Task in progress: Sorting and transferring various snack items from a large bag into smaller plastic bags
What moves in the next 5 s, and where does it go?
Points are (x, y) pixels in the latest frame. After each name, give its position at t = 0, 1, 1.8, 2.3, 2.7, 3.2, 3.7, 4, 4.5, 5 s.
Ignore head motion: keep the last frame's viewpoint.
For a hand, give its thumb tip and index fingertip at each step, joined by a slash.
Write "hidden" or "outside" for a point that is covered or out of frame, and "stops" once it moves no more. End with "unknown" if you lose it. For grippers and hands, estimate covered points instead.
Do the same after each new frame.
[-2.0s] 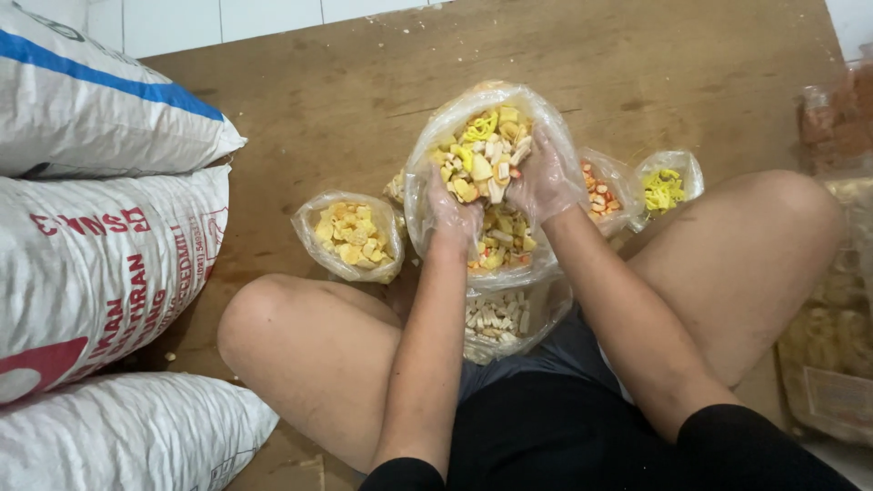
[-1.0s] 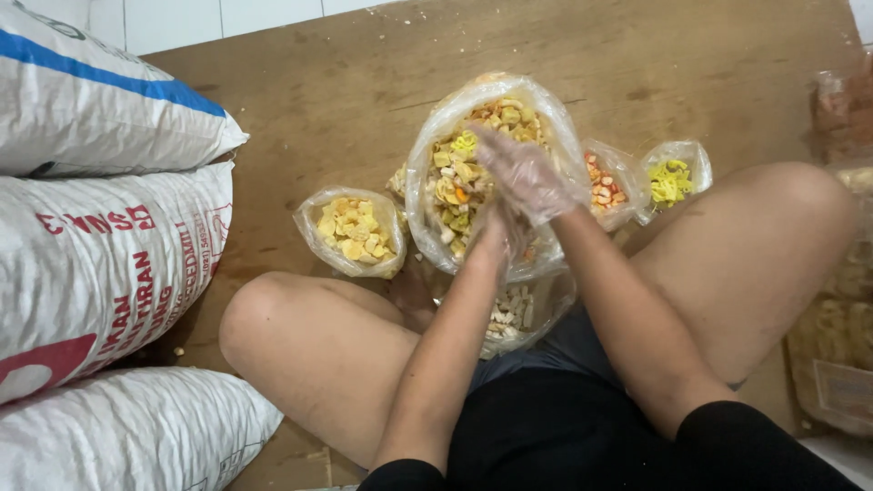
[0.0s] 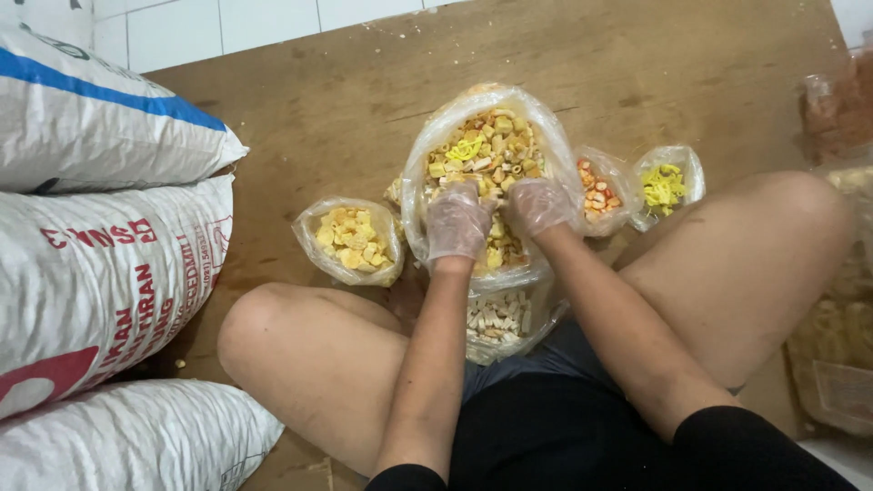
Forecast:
white stick cracker: hidden hidden (523, 167) (519, 166) (499, 258) hidden hidden hidden hidden hidden
round pale yellow chip: hidden hidden hidden hidden (453, 148) (490, 162) (487, 154) (455, 144) hidden hidden
left hand: (493, 207)/(479, 205) (495, 211)/(485, 212) (478, 180)/(471, 163) (474, 171)/(471, 154) (442, 157)/(442, 145) (483, 168)/(482, 153) (486, 162)/(473, 142) (452, 151)/(437, 130) (356, 199)/(349, 205) (473, 185)/(469, 188)
right hand: (505, 207)/(515, 204) (506, 175)/(508, 168) (531, 159)/(533, 152) (532, 155)/(530, 148) (501, 260)/(491, 252) (488, 181)/(492, 162) (480, 173)/(487, 155) (475, 199)/(480, 186) (489, 303)/(486, 298) (495, 209)/(499, 191)

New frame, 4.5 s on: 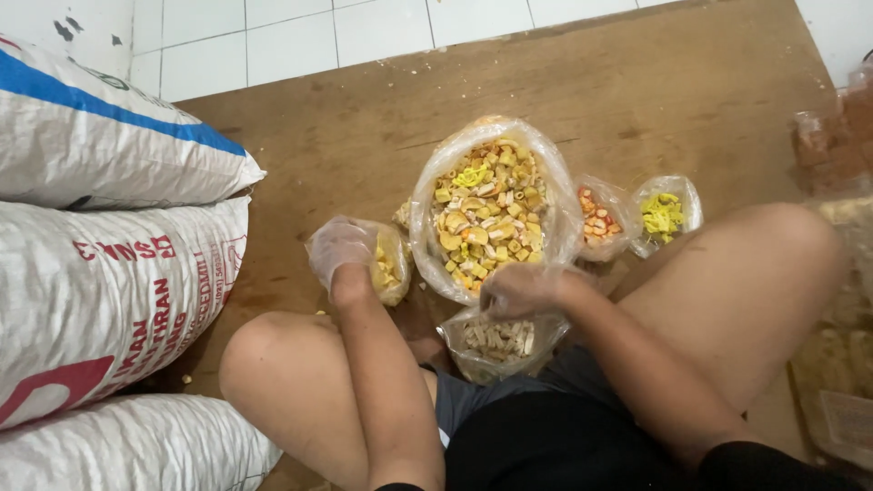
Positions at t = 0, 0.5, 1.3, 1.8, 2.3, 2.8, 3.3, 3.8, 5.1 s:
left hand: (367, 222)/(361, 227) (477, 210)/(474, 213) (472, 212)/(467, 224) (480, 198)/(476, 210) (469, 257)/(475, 241) (518, 317)/(506, 321) (468, 250)/(462, 252) (466, 228)/(460, 228) (467, 201)/(470, 196)
right hand: (492, 322)/(489, 318) (499, 233)/(503, 216) (493, 237)/(492, 234) (493, 237)/(490, 236) (486, 229)/(486, 237) (487, 246)/(486, 241) (486, 234)/(480, 235) (500, 312)/(499, 306) (489, 252)/(500, 246)

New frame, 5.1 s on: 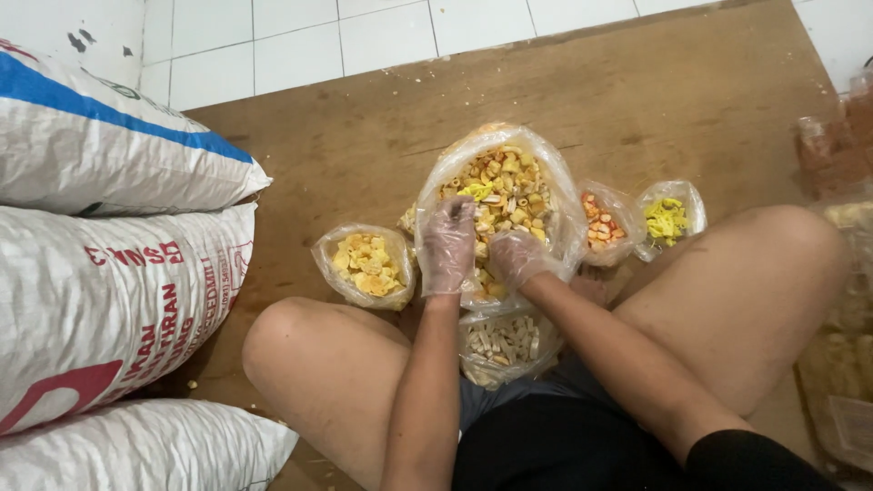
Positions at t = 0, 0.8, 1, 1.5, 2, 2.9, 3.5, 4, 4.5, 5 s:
white stick cracker: hidden hidden hidden hidden hidden (517, 198) (528, 205) (535, 222) (530, 227) hidden
small pale yellow chip: hidden hidden hidden hidden hidden hidden hidden hidden (493, 203) (396, 201)
left hand: (471, 208)/(473, 203) (515, 321)/(510, 325) (456, 284)/(452, 283) (487, 237)/(480, 231) (478, 227)/(473, 219) (493, 229)/(486, 227) (495, 242)/(493, 234) (495, 242)/(495, 236) (495, 210)/(486, 202) (395, 206)/(391, 204)
right hand: (493, 258)/(504, 253) (519, 257)/(514, 251) (518, 316)/(514, 305) (500, 226)/(503, 207) (490, 218)/(495, 203) (514, 208)/(524, 206) (531, 219)/(528, 200) (547, 237)/(534, 219) (537, 242)/(529, 231) (503, 330)/(498, 327)

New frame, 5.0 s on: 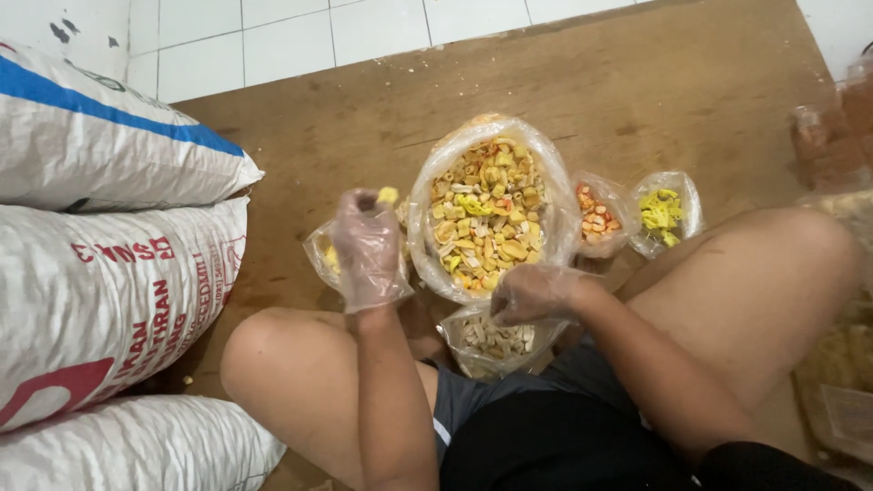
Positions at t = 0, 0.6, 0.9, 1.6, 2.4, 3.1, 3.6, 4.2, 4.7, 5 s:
bright yellow curly cracker: (469, 205) (469, 205) (472, 202) (688, 162) hidden hidden hidden hidden hidden hidden
left hand: (386, 201)/(382, 199) (382, 236)/(382, 236) (431, 203)/(432, 211) (511, 191)/(507, 194) (485, 233)/(479, 236) (494, 259)/(492, 236) (503, 260)/(491, 254) (489, 256)/(485, 262) stops
right hand: (497, 326)/(492, 323) (483, 238)/(473, 225) (477, 236)/(479, 227) (633, 185)/(643, 175) (494, 179)/(498, 158) (485, 143)/(505, 147) (486, 218)/(495, 210) (509, 200)/(512, 184) (498, 182)/(493, 177) (504, 179)/(505, 181)

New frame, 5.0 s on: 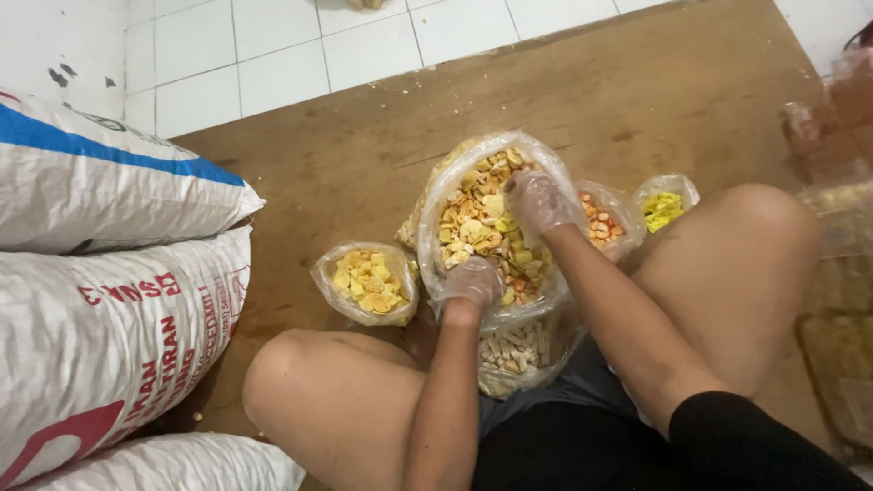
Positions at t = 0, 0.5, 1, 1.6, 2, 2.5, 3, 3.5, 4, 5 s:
bright yellow snack piece: hidden (546, 188) (595, 188) hidden hidden hidden hidden hidden hidden hidden
pale yellow chip: hidden hidden hidden hidden hidden hidden hidden (493, 200) (464, 203) hidden
left hand: (496, 278)/(491, 284) (511, 241)/(505, 233) (516, 231)/(515, 232) (622, 215)/(619, 211) (675, 239)/(671, 218) (530, 205)/(525, 202) (475, 239)/(467, 224) (479, 237)/(475, 238) (413, 256)/(410, 258) (460, 244)/(453, 252)
right hand: (509, 197)/(510, 198) (547, 204)/(541, 190) (601, 200)/(598, 182) (727, 193)/(733, 183) (760, 176)/(761, 166) (630, 185)/(627, 175) (496, 217)/(493, 207) (498, 206)/(491, 193) (471, 196)/(469, 187) (499, 236)/(505, 238)

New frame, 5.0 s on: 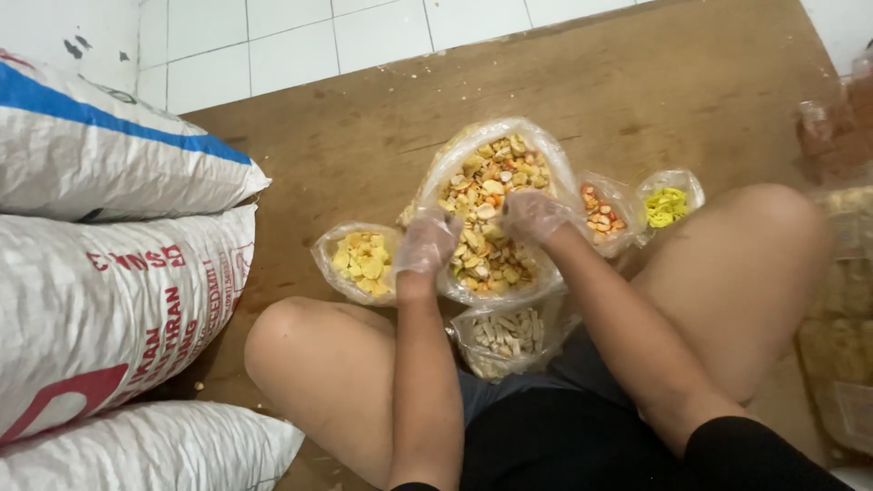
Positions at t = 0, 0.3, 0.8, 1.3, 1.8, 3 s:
pale yellow chip: hidden hidden hidden (435, 205) (400, 204) hidden
pale yellow chip: hidden hidden hidden (483, 157) (433, 177) hidden
left hand: (457, 226)/(450, 234) (479, 248)/(470, 243) (469, 244)/(465, 247) (451, 195)/(448, 190) (390, 205)/(391, 193) (322, 210)/(330, 206)
right hand: (497, 220)/(503, 223) (502, 243)/(511, 237) (480, 238)/(484, 230) (482, 166)/(494, 138) (434, 187)/(441, 156) (413, 224)/(412, 214)

